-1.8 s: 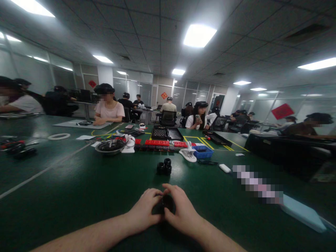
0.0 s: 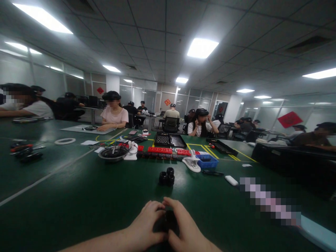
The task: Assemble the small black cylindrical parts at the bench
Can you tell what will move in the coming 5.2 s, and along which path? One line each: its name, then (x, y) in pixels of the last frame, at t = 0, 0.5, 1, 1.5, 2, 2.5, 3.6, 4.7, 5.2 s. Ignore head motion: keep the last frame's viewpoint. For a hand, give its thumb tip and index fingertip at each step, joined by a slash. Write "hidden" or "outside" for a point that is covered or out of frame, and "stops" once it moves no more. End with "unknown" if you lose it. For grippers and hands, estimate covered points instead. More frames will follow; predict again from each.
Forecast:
left hand: (167, 238)/(170, 218) (167, 239)/(169, 221) (168, 239)/(169, 221) (168, 238)/(170, 219) (168, 238)/(169, 221) (168, 240)/(170, 210) (166, 238)/(171, 213) (167, 240)/(168, 219) (167, 240)/(169, 219)
right hand: (176, 233)/(165, 201) (168, 227)/(168, 197) (168, 222)/(170, 194) (175, 231)/(163, 201) (169, 224)/(170, 195) (169, 224)/(169, 194) (174, 234)/(164, 202) (172, 226)/(167, 199) (174, 229)/(166, 199)

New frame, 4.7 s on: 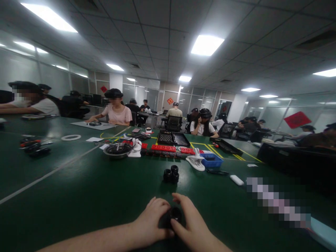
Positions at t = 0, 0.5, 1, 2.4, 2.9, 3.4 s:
black round cap nut: (176, 214) (176, 214) (175, 213) (190, 203) hidden hidden
left hand: (173, 236)/(173, 216) (173, 236)/(174, 216) (172, 235)/(173, 217) (173, 238)/(174, 216) outside unknown
right hand: (178, 223)/(173, 196) (180, 226)/(172, 196) (171, 219)/(174, 194) (189, 199)/(186, 196) (186, 198)/(184, 190) (185, 198)/(184, 191)

